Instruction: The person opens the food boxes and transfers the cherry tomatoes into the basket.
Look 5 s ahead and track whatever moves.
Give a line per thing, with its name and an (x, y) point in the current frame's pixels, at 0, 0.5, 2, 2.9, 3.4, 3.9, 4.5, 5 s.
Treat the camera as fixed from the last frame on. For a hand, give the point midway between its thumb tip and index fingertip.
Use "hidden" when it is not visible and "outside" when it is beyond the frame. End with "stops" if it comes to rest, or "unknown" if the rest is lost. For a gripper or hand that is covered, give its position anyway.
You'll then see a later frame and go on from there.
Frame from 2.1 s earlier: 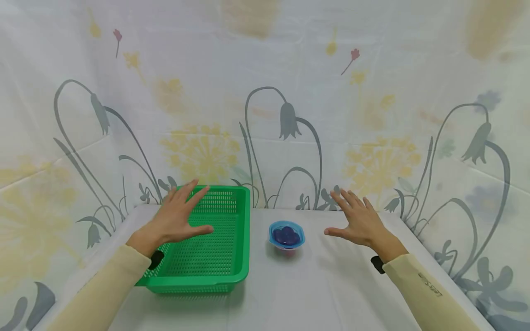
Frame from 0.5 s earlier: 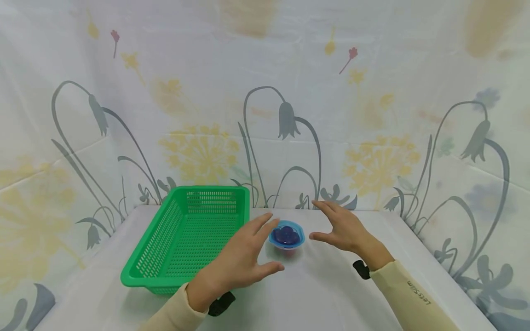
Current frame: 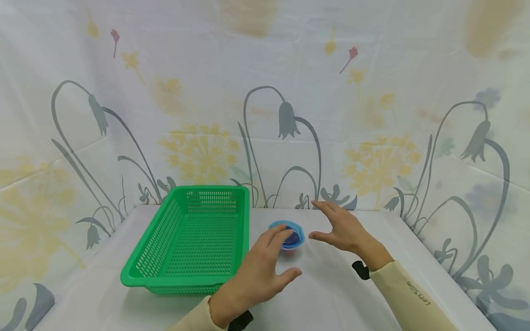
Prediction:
blue plastic lid: (291, 232) (291, 232) (281, 233) (276, 232) (276, 232) (277, 229) (279, 225) (282, 221)
left hand: (299, 250) (301, 254) (278, 243) (283, 241) stops
right hand: (313, 218) (309, 218) (284, 229) (273, 235) (273, 235) (275, 235) (279, 228) (286, 222)

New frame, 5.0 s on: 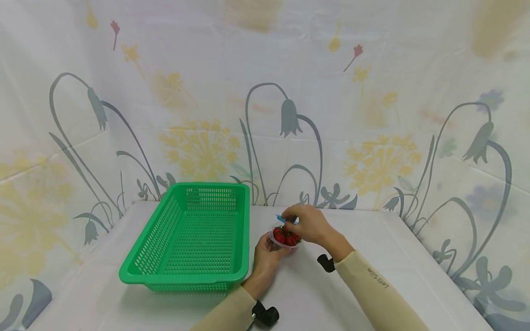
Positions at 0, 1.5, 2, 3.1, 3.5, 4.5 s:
blue plastic lid: (284, 220) (319, 210) (319, 219) (320, 226) stops
right hand: (286, 221) (330, 203) (331, 211) (331, 225) (332, 231) (325, 224)

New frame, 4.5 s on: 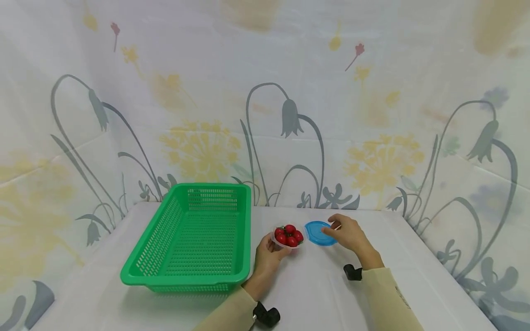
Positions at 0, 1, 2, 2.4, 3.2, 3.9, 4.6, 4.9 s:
left hand: (284, 240) (283, 233) (301, 225) (300, 229) (299, 236) (296, 243) (299, 238) (298, 228)
right hand: (327, 224) (313, 228) (301, 235) stops

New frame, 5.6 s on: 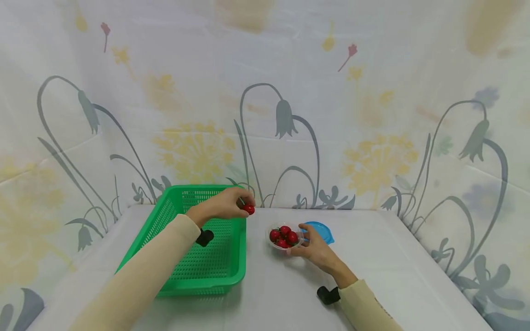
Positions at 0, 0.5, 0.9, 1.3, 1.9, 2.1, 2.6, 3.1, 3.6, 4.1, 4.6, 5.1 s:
red cherry tomato: (249, 209) (225, 216) (224, 224) (226, 227) stops
left hand: (254, 211) (231, 217) (228, 224) (230, 228) (232, 219) (237, 213) (261, 210) (282, 219) (290, 227) (296, 234) (299, 241) (299, 241)

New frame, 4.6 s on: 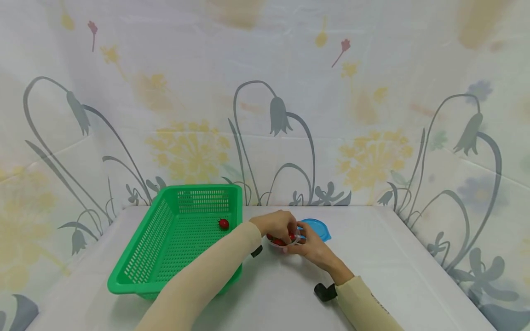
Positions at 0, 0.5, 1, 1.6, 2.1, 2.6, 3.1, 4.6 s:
red cherry tomato: hidden hidden (286, 220) (242, 204) (224, 216) (218, 222) (217, 225) hidden
left hand: (295, 239) (295, 239) (290, 221) (247, 207) (229, 217) (224, 222) (222, 225) (269, 215)

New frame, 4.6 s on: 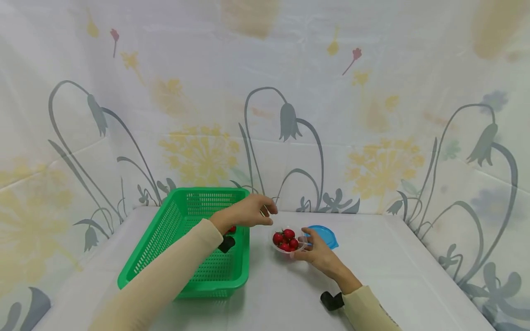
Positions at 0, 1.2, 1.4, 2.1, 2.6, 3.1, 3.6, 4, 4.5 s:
red cherry tomato: (289, 234) hidden hidden hidden hidden (290, 236) (268, 221) (238, 220) (231, 230)
left hand: (277, 219) (293, 245) (293, 247) (291, 250) (292, 248) (293, 238) (274, 223) (243, 222) (234, 231)

